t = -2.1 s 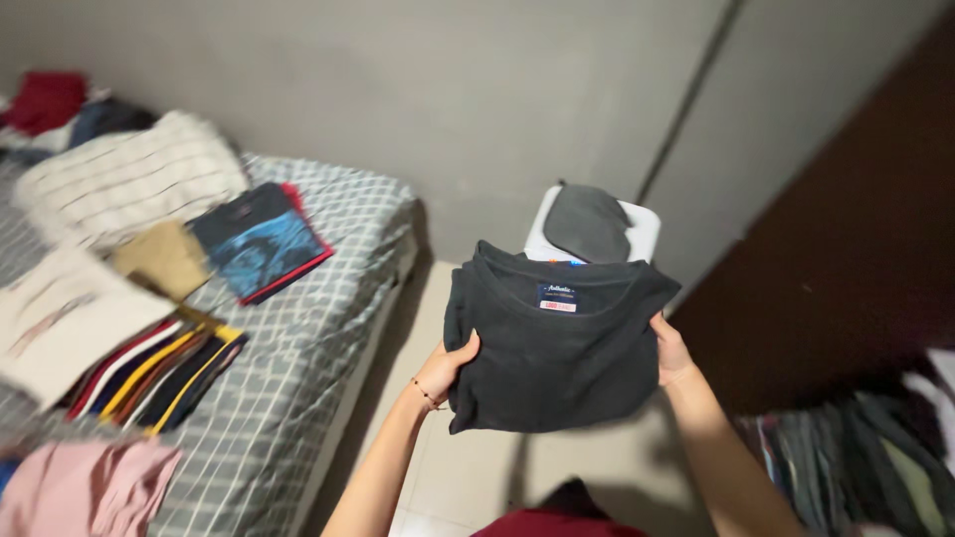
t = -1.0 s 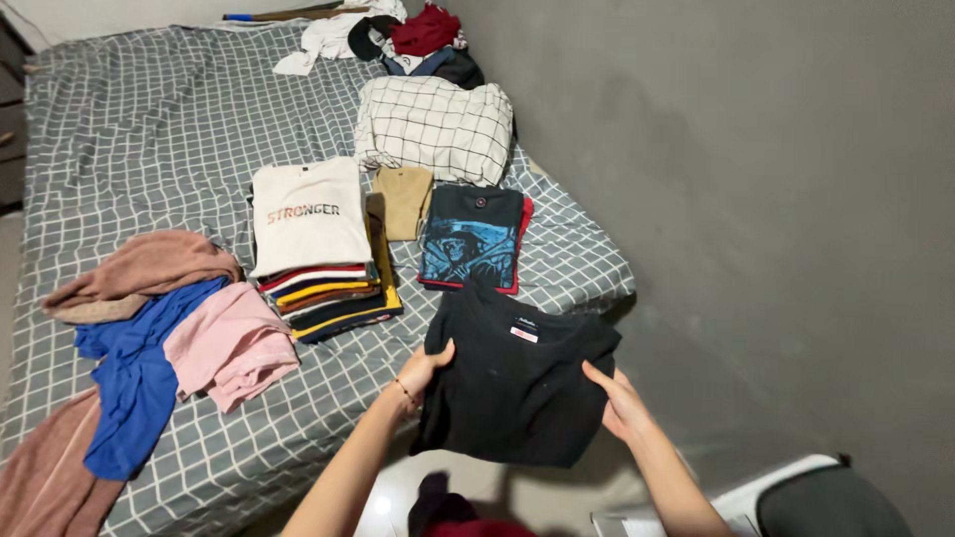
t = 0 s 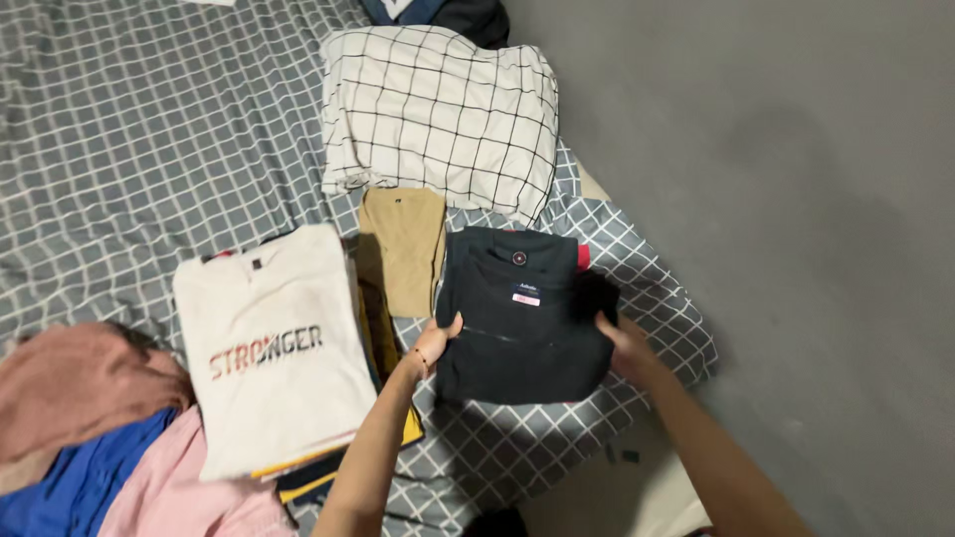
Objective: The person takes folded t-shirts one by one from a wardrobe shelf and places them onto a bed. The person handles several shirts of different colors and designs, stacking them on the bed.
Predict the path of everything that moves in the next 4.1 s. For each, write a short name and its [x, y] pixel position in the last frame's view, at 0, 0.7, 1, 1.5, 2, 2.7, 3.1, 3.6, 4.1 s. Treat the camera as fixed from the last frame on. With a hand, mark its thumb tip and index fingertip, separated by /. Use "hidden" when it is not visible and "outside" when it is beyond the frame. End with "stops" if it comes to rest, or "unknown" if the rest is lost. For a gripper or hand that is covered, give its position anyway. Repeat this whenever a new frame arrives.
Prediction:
black folded t-shirt: [522, 334] [513, 335] [518, 312] stops
left hand: [460, 315]/[464, 316] [465, 340]/[429, 312] [478, 314]/[453, 290] [722, 443]/[720, 392] outside outside outside outside outside
right hand: [600, 313]/[587, 311] [574, 312]/[596, 285] [594, 318]/[616, 290] outside outside unknown

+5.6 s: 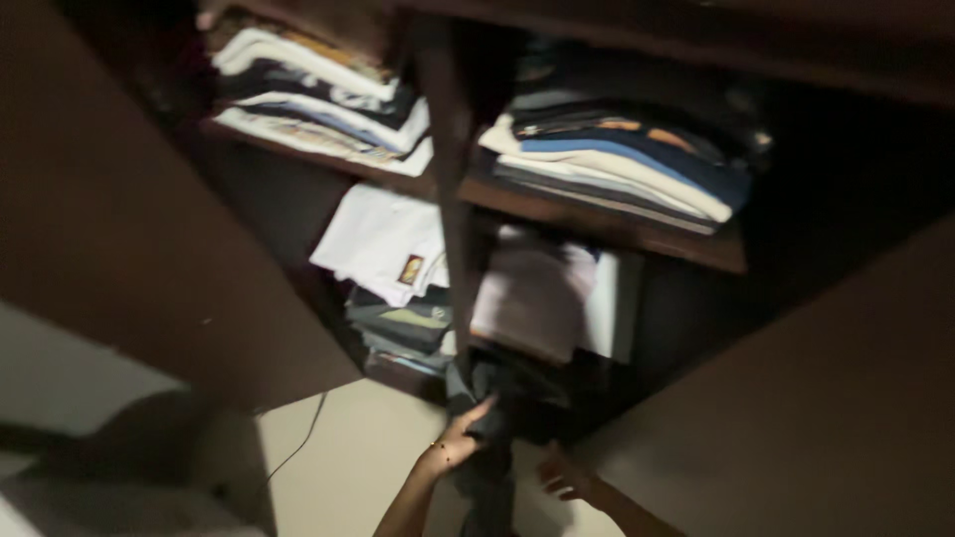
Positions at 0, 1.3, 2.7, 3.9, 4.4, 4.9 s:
dark gray polo shirt: [500, 418] outside outside outside outside hidden
left hand: [488, 445]/[496, 396] outside unknown
right hand: [541, 449]/[531, 470] outside outside outside outside outside

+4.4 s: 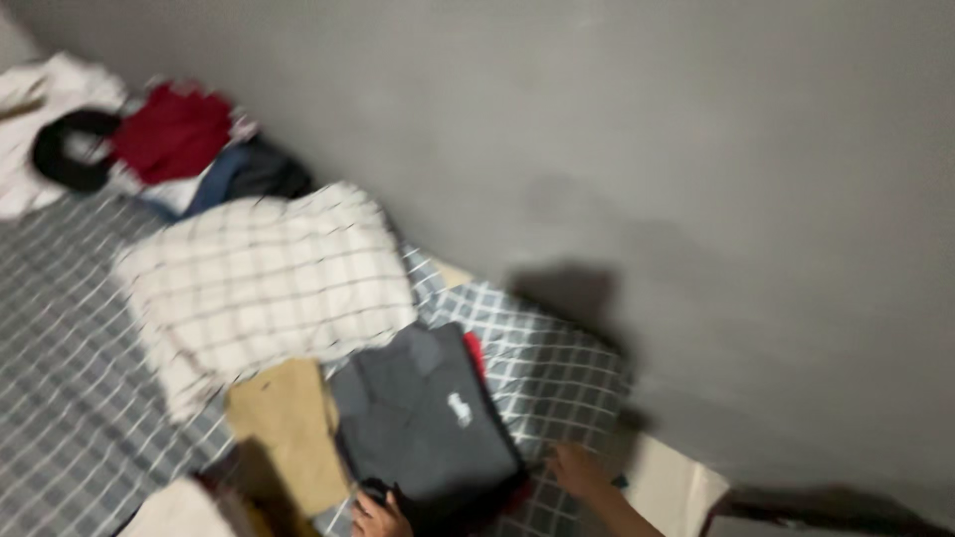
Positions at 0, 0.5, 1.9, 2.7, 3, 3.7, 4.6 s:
left hand: [390, 478]/[347, 478] [622, 461]/[606, 417] outside outside outside outside unknown
right hand: [547, 461]/[548, 444] outside/[816, 514] unknown

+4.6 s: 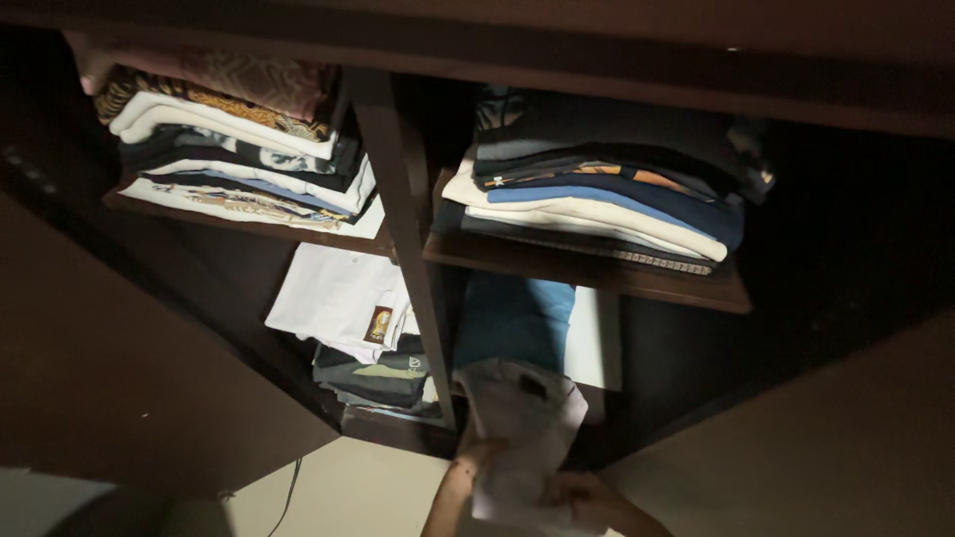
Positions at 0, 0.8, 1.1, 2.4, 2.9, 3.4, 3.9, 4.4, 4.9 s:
pale lilac t-shirt: [522, 440] [393, 515] outside outside outside hidden hidden hidden hidden
left hand: [501, 441]/[506, 413] outside outside unknown
right hand: [561, 503]/[547, 498] [443, 461]/[413, 465] outside outside outside unknown

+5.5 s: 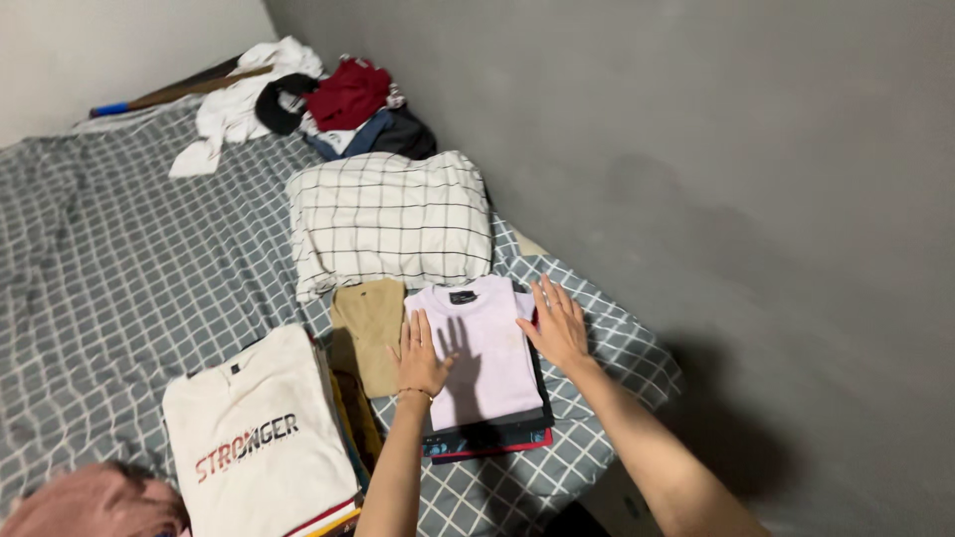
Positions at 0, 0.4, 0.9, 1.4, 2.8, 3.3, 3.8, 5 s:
left hand: [457, 358]/[419, 310] [530, 401]/[531, 338] outside outside unknown
right hand: [519, 322]/[536, 283] [633, 387]/[661, 357] outside unknown

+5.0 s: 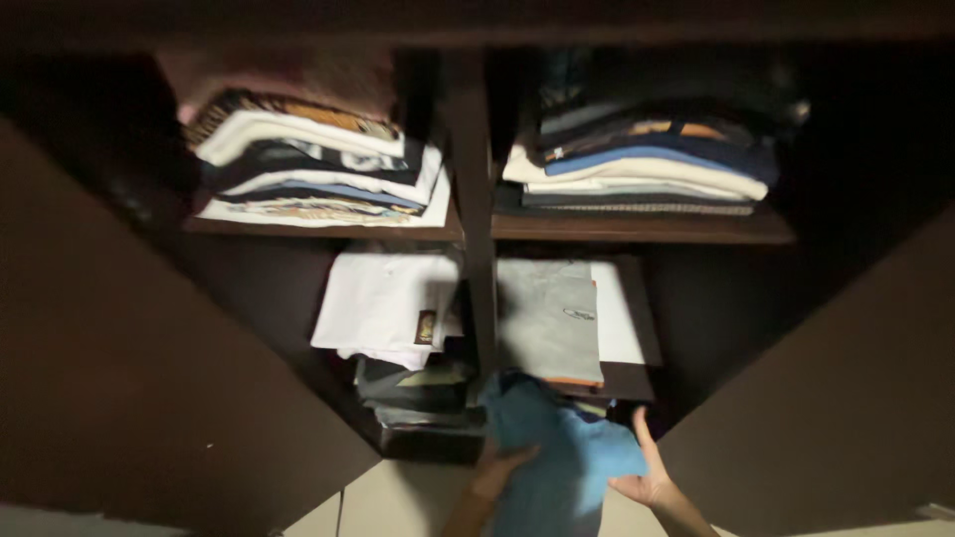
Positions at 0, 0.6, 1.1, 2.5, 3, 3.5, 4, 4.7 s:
light blue t-shirt with navy collar: [555, 459] outside outside hidden hidden hidden hidden hidden
left hand: [537, 451]/[520, 412] outside outside unknown
right hand: [639, 414]/[591, 427] [509, 457]/[497, 460] outside unknown

